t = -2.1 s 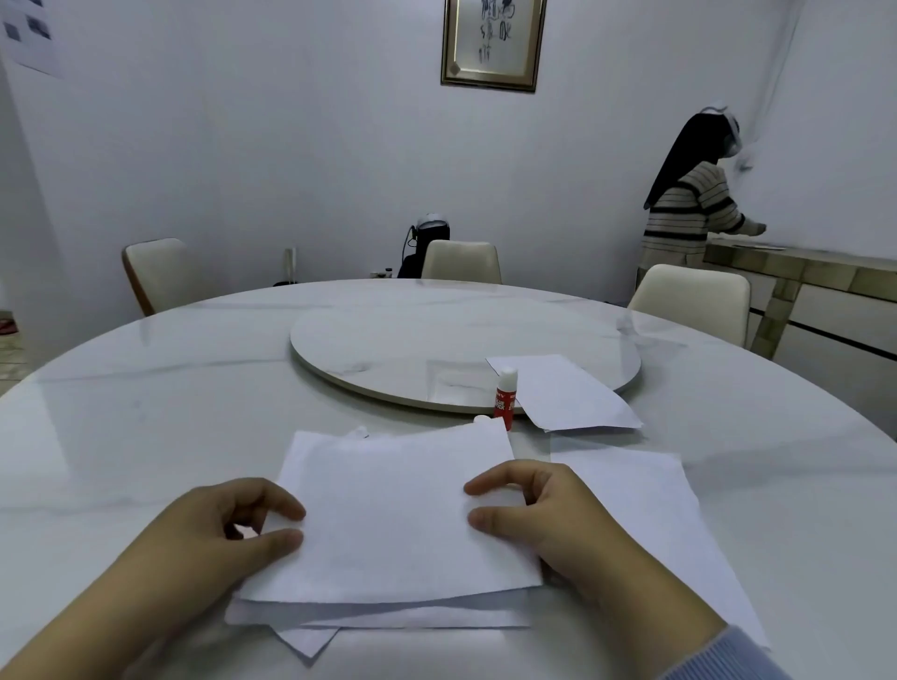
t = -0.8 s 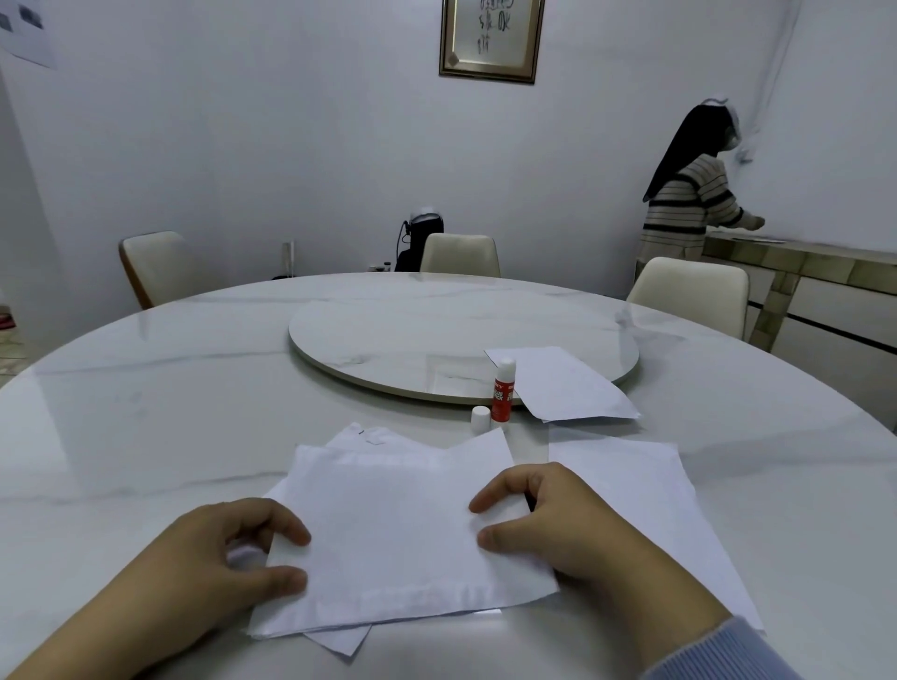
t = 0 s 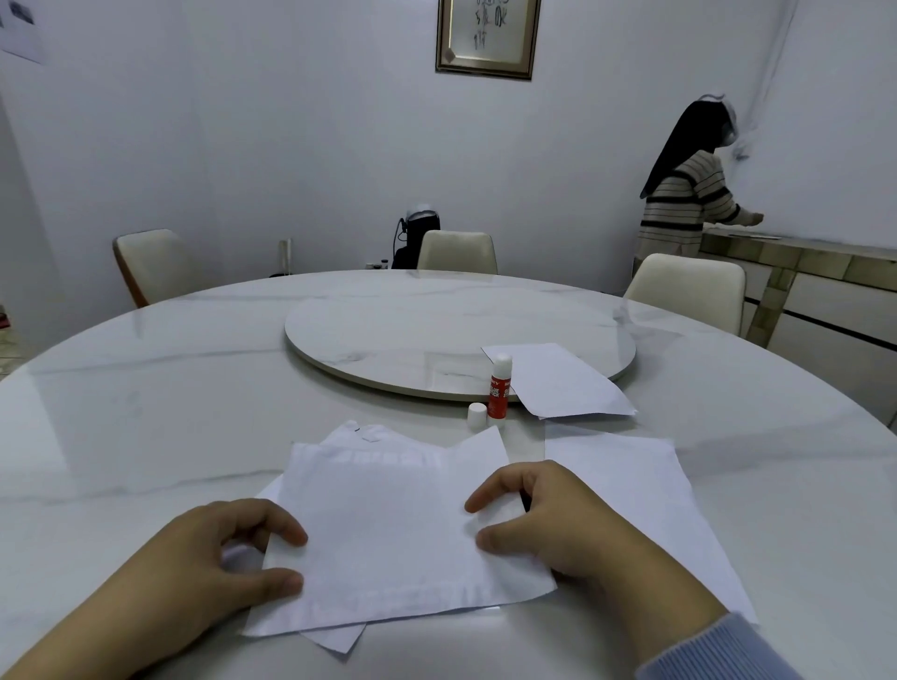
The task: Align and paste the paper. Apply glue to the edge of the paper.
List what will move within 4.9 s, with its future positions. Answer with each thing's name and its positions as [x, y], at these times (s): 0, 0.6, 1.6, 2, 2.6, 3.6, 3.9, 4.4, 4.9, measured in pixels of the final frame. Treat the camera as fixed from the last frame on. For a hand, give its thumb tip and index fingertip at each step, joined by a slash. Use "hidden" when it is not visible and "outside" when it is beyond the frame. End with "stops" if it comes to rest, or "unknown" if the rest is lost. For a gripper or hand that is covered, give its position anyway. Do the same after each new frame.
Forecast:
white paper sheet: [395, 530] [390, 547] [410, 531] [386, 498] [576, 334] [524, 361] [519, 364] [528, 368] [528, 368]
white paper sheet with torn corner: [336, 637] [336, 637] [336, 637] [336, 637] [336, 637] [336, 637] [336, 637] [351, 514] [380, 534]
red glue stick: [499, 391] [499, 391] [499, 391] [499, 391] [499, 391] [499, 391] [499, 391] [492, 385] [486, 369]
left hand: [299, 596]/[307, 534] [341, 481]/[343, 438] [373, 506]/[338, 446] [323, 457]/[296, 429] [343, 483]/[340, 460] [348, 486]/[346, 460] [346, 486]/[344, 460] [399, 511]/[381, 455] [382, 549]/[416, 482]
right hand: [477, 540]/[460, 511] [464, 482]/[458, 415] [479, 486]/[492, 418] [495, 449]/[467, 411] [605, 370]/[623, 339] [554, 389]/[571, 368] [556, 386]/[582, 378] [479, 383]/[510, 387] [476, 376]/[490, 383]

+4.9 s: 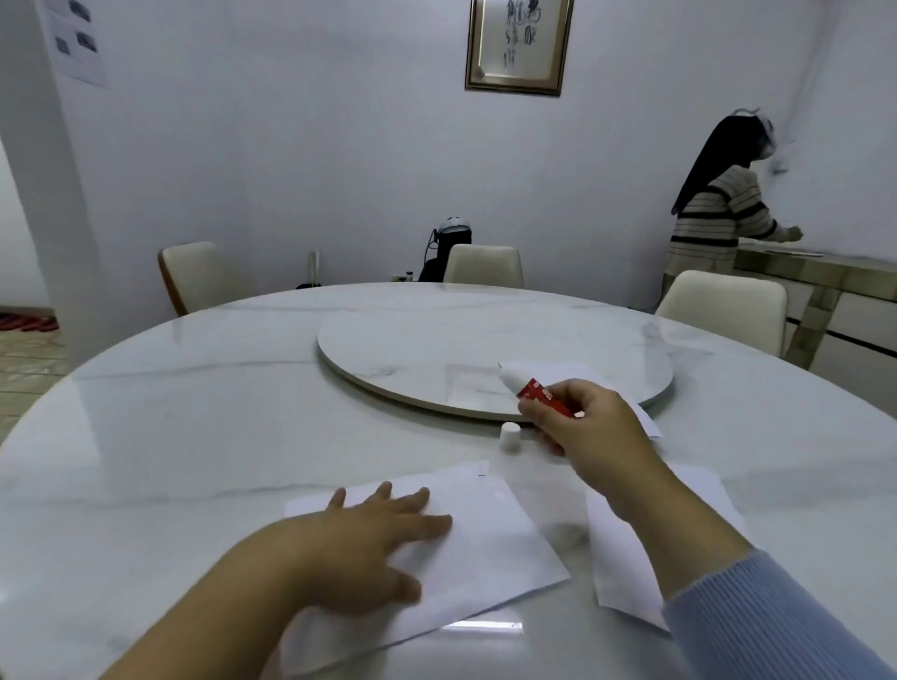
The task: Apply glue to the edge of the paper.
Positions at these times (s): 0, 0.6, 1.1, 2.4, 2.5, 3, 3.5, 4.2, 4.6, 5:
white paper sheet with torn corner: [418, 558] [410, 560] [409, 554] [453, 587] [452, 584] [426, 579] [394, 575] [388, 580] [382, 573] [470, 580]
red glue stick: [540, 397] [529, 473] [590, 489] [561, 540] [585, 567] [573, 462] [527, 456] [551, 552] [584, 464] [542, 445]
left hand: [419, 573]/[452, 505] [487, 520]/[470, 464] [489, 540]/[494, 480] [454, 518]/[435, 464] [456, 519]/[438, 464] [458, 541]/[479, 494] [477, 545]/[464, 473] [468, 551]/[447, 480] [458, 532]/[399, 474] [495, 540]/[461, 461]
right hand: [516, 398]/[529, 405] [511, 474]/[513, 461] [583, 480]/[573, 464] [547, 515]/[532, 527] [564, 539]/[554, 554] [577, 439]/[568, 438] [523, 454]/[508, 444] [536, 516]/[528, 532] [600, 443]/[590, 444] [550, 432]/[541, 434]

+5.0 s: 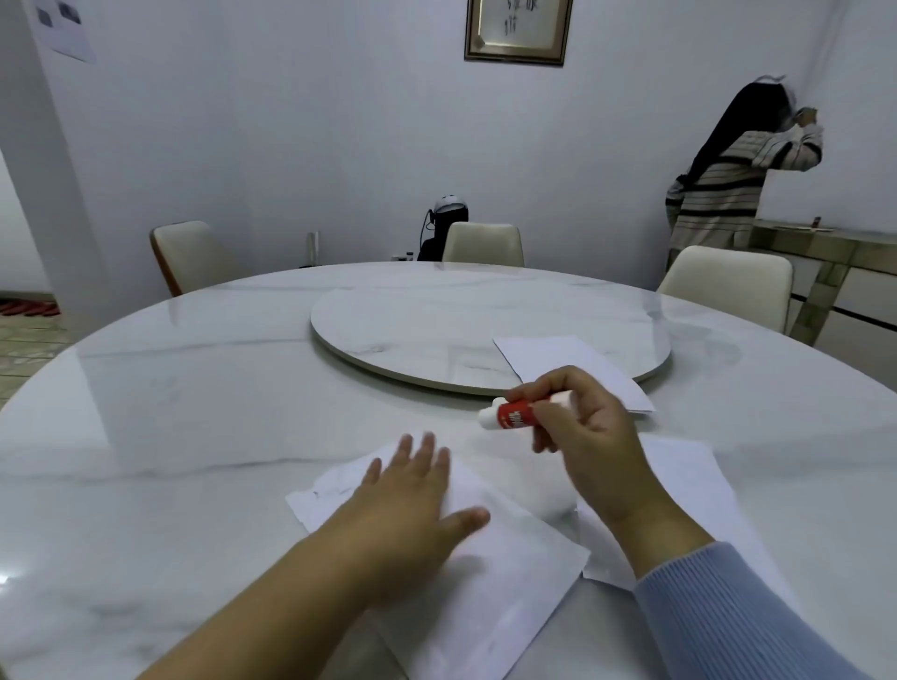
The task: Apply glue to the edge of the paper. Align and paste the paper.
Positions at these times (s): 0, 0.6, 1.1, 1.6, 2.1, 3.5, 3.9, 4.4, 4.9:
white paper sheet with torn corner: [442, 547] [442, 548] [424, 545] [413, 536] [413, 536] [413, 536] [413, 536] [413, 536] hidden
white paper sheet: [687, 498] [687, 498] [687, 498] [687, 498] [687, 498] [618, 378] [453, 397] [449, 498] [444, 508]
red glue stick: [520, 414] [488, 460] [569, 383] [482, 369] [475, 387] stops
left hand: [479, 511]/[448, 435] [445, 499]/[413, 444] [425, 492]/[366, 446] [443, 499]/[385, 452] [437, 497]/[378, 452] [383, 398]/[426, 402] [383, 475]/[410, 442] [364, 544]/[372, 485] [362, 535]/[379, 509]
right hand: [535, 404]/[524, 405] [490, 456]/[478, 456] [573, 398]/[593, 396] [475, 401]/[460, 404] [477, 417]/[479, 413] [687, 373]/[635, 362] [525, 394]/[539, 346] [521, 499]/[514, 410] [515, 511]/[517, 487]

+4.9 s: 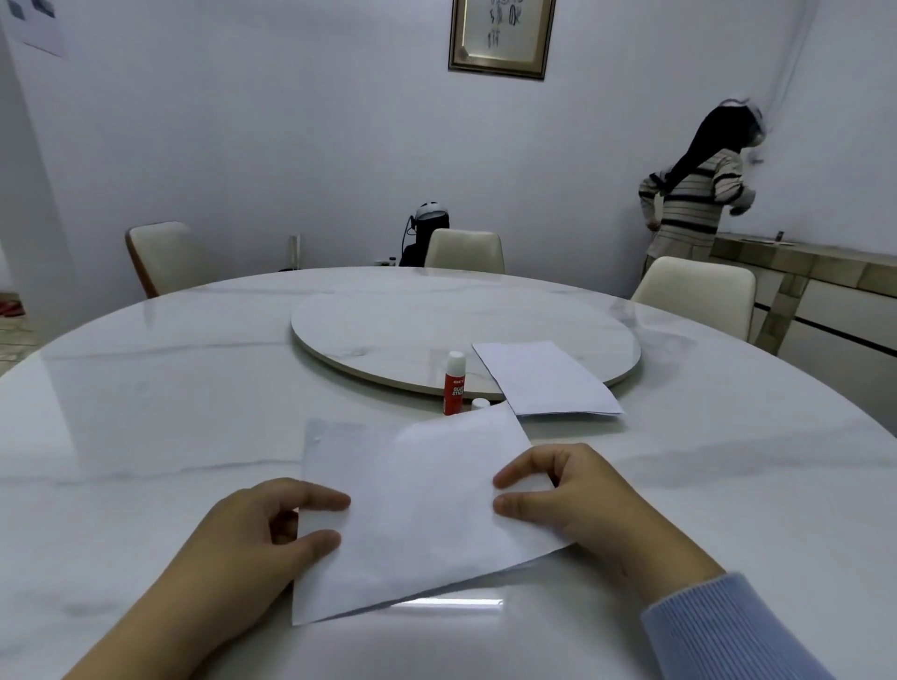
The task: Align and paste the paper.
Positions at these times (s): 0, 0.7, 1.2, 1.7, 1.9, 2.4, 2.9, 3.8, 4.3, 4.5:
white paper sheet: [544, 377] [544, 377] [544, 377] [544, 377] [544, 377] [544, 377] [544, 377] [606, 208] [432, 452] [430, 491]
white paper sheet: [421, 505] [423, 512] [422, 513] [419, 515] [419, 526] [429, 524] stops
left hand: [341, 532]/[358, 506] [340, 538]/[354, 510] [339, 546]/[355, 518] [342, 544]/[358, 514] [340, 537]/[355, 501] [394, 512]/[372, 448] [395, 513]/[375, 447] [361, 445]/[378, 428] [318, 422]/[326, 402] [338, 485]/[323, 426]
right hand: [489, 508]/[491, 485] [488, 517]/[490, 496] [487, 520]/[491, 500] [489, 520]/[492, 499] [489, 508]/[495, 457] [455, 490]/[467, 444] [574, 418]/[571, 455] [606, 151]/[616, 143] [528, 424]/[529, 417] [527, 453]/[527, 449]

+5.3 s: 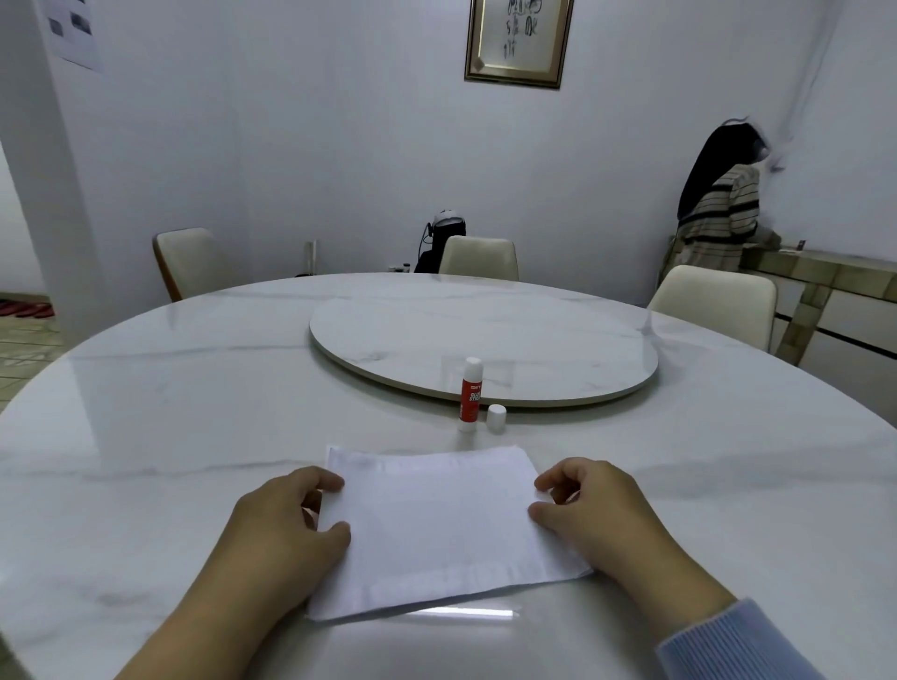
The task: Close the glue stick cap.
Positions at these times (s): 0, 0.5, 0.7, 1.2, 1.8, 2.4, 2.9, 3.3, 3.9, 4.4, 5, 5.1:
white paper sheet: [437, 527] [454, 515] stops
red glue stick: [469, 395] [469, 395] [466, 392] [449, 402] [419, 390] [415, 388] [416, 390] [403, 383] [427, 405] [448, 421] stops
white glue stick cap: [496, 416] [496, 416] [496, 416] [496, 416] [496, 416] [496, 416] [496, 416] [499, 400] [503, 374] [471, 385] stops
left hand: [340, 521]/[347, 481] [348, 517]/[346, 488] [350, 517]/[347, 489] [461, 403]/[480, 402] [428, 397]/[436, 382] [432, 399]/[441, 382] [434, 404]/[444, 386] [421, 394]/[429, 375] [430, 412]/[460, 398] [449, 422]/[484, 415] [454, 419]/[488, 414] [453, 416]/[488, 412]
right hand: [531, 504]/[534, 483] [455, 396]/[488, 380] [460, 395]/[477, 400] [476, 403]/[450, 428] [463, 418]/[439, 445] [474, 404]/[426, 444] [459, 416]/[432, 435] [454, 437]/[471, 398] [491, 384]/[488, 363] [469, 374]/[461, 374] [477, 357]/[454, 355] [484, 356]/[459, 349]

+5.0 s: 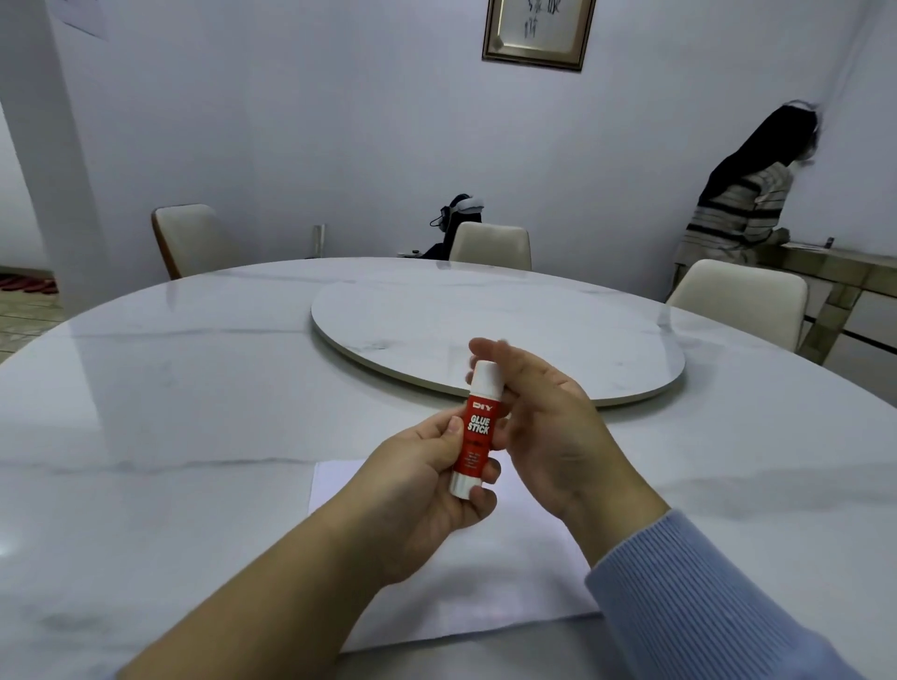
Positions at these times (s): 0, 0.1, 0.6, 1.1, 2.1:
red glue stick: [475, 437] [473, 437] [464, 434] [468, 434] [440, 388]
white glue stick cap: [486, 379] [485, 378] [478, 372] [482, 376] [450, 347]
left hand: [464, 420]/[504, 417] [463, 417]/[504, 415] [457, 416]/[498, 416] [461, 415]/[501, 422] [443, 376]/[453, 364]
right hand: [495, 352]/[467, 348] [503, 350]/[474, 341] [481, 368]/[471, 356] [499, 367]/[473, 354] [560, 353]/[553, 324]

